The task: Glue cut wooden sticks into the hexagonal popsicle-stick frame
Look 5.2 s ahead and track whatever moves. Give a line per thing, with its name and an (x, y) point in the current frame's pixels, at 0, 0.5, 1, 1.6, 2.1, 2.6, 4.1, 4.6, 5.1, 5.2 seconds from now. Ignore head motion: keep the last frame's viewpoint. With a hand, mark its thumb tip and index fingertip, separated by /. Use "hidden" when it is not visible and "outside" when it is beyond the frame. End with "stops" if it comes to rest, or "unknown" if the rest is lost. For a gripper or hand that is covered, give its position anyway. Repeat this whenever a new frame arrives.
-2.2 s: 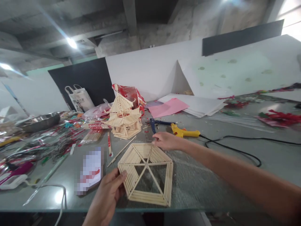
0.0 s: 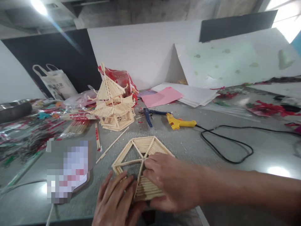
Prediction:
short wooden stick: (139, 118) (139, 118) (139, 118) (139, 118) (139, 118) hidden (150, 132) (146, 127) (149, 129) (148, 129)
left hand: (136, 201)/(137, 185) (143, 203)/(140, 178) (151, 206)/(145, 175) (106, 137)/(107, 137) (132, 127)/(131, 129) (147, 121)/(144, 117) (143, 137)/(146, 140) (139, 125)/(139, 128) (142, 131)/(143, 131) (141, 130)/(142, 131)
right hand: (151, 207)/(151, 182) (154, 204)/(152, 181) (158, 205)/(155, 183) (160, 135)/(157, 134) (167, 124)/(163, 123) (168, 123)/(165, 124) (157, 131)/(157, 133) (155, 129)/(153, 130) stops

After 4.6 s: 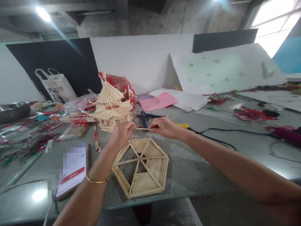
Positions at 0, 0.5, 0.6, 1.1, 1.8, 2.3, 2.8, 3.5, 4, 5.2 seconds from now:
short wooden stick: (142, 129) (145, 131) (144, 131) (147, 124) (150, 132) (160, 127) (152, 143) hidden hidden (153, 154)
left hand: (136, 126)/(136, 129) (139, 132)/(140, 133) (137, 131)/(139, 132) (126, 123)/(126, 126) (144, 130)/(143, 131) (153, 140)/(152, 138) (146, 136)/(143, 139) (145, 133)/(142, 137) (146, 134)/(143, 138) (148, 151)/(151, 153)
right hand: (150, 131)/(149, 132) (152, 133)/(151, 134) (152, 132)/(150, 132) (156, 125)/(155, 127) (155, 134)/(157, 137) (157, 127)/(158, 125) (158, 151)/(160, 155) (158, 167)/(161, 171) (158, 169)/(161, 171) (161, 154)/(162, 158)

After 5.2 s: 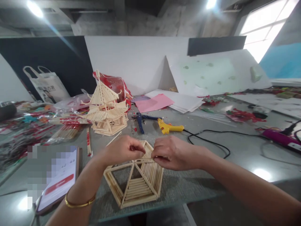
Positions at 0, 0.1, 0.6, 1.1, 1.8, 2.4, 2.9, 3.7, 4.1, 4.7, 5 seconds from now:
blue-handled cutting pliers: (142, 119) (142, 119) (142, 119) (142, 119) (142, 119) (142, 119) (142, 119) (142, 119) (144, 114) (145, 107) (158, 117)
short wooden stick: (148, 158) (148, 157) (147, 160) (146, 161) (145, 162) (145, 162) (146, 163) (144, 137) (124, 118) (120, 116) (121, 116)
left hand: (142, 155)/(147, 157) (142, 157)/(147, 159) (144, 150)/(143, 152) (143, 147)/(142, 149) (139, 168)/(140, 172) (138, 174)/(138, 179) (138, 172)/(140, 176) (134, 147)/(135, 149) (125, 124)/(125, 125) (122, 122)/(122, 122) (124, 123)/(124, 123)
right hand: (157, 158)/(157, 163) (157, 157)/(157, 161) (157, 159)/(158, 163) (154, 173)/(158, 175) (153, 175)/(156, 176) (153, 174)/(156, 176) (154, 172)/(158, 173) (159, 127)/(157, 126) unknown

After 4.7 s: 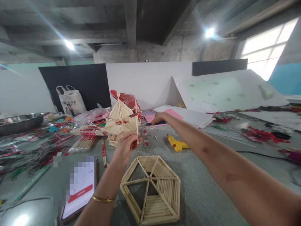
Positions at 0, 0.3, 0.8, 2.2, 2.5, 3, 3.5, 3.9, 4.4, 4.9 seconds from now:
blue-handled cutting pliers: (156, 123) (170, 134) (170, 147) (164, 151) stops
short wooden stick: (137, 131) (138, 131) (147, 131) (148, 133) (148, 133) (149, 135) stops
left hand: (139, 137)/(139, 137) (141, 138)/(140, 138) (144, 141)/(143, 141) (144, 142)/(142, 137) stops
right hand: (153, 125)/(156, 123) (165, 132)/(169, 137) (177, 157)/(172, 151) (167, 160)/(166, 159) (167, 160)/(166, 159) (166, 161)/(167, 160) (166, 162)/(168, 162) stops

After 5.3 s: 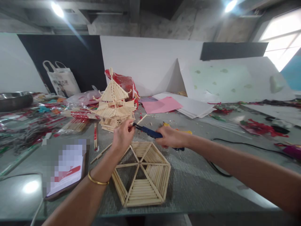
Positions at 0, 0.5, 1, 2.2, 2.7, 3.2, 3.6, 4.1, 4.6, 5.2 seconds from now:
blue-handled cutting pliers: (152, 133) (150, 132) (149, 132) (144, 131) (146, 129) (144, 129) (144, 133) (142, 130) (141, 130) (145, 130)
short wooden stick: (140, 121) (138, 120) (137, 120) (134, 123) (135, 120) (134, 120) (135, 126) (125, 129) (143, 154) (146, 175)
left hand: (134, 127)/(134, 121) (131, 126)/(132, 121) (129, 126)/(132, 122) (127, 127)/(128, 126) (128, 125)/(130, 122) (127, 124)/(126, 125) (128, 132)/(128, 132) (125, 133)/(124, 136) (142, 156)/(143, 157) (143, 177)/(144, 181)
right hand: (159, 142)/(162, 145) (155, 141)/(158, 143) (155, 141)/(157, 143) (144, 139)/(154, 141) (149, 139)/(152, 138) (147, 137)/(151, 139) (143, 141)/(153, 143) (139, 136)/(151, 140) (137, 134)/(146, 128) (147, 141)/(150, 136)

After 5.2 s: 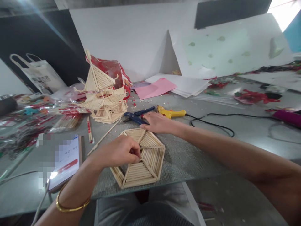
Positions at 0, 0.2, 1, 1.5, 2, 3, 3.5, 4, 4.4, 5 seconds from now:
blue-handled cutting pliers: (138, 116) (138, 116) (138, 117) (145, 118) (143, 119) (150, 103) (148, 109) (143, 117) stops
short wooden stick: (141, 157) (142, 158) (141, 158) (138, 118) (130, 112) (116, 108) (122, 110) stops
left hand: (137, 159)/(139, 163) (138, 160)/(140, 164) (135, 158)/(137, 164) (139, 121)/(138, 124) (130, 112)/(129, 114) (118, 109)/(115, 108) (122, 111)/(119, 111) (120, 110)/(118, 110) (123, 110)/(119, 111) (124, 111)/(119, 111)
right hand: (141, 126)/(144, 121) (142, 127)/(145, 123) (142, 126)/(146, 124) (147, 110)/(149, 112) (141, 122)/(144, 116) (155, 110)/(154, 110) (150, 119)/(152, 118) (147, 126)/(146, 120) (148, 127)/(149, 125) (148, 127)/(149, 125)

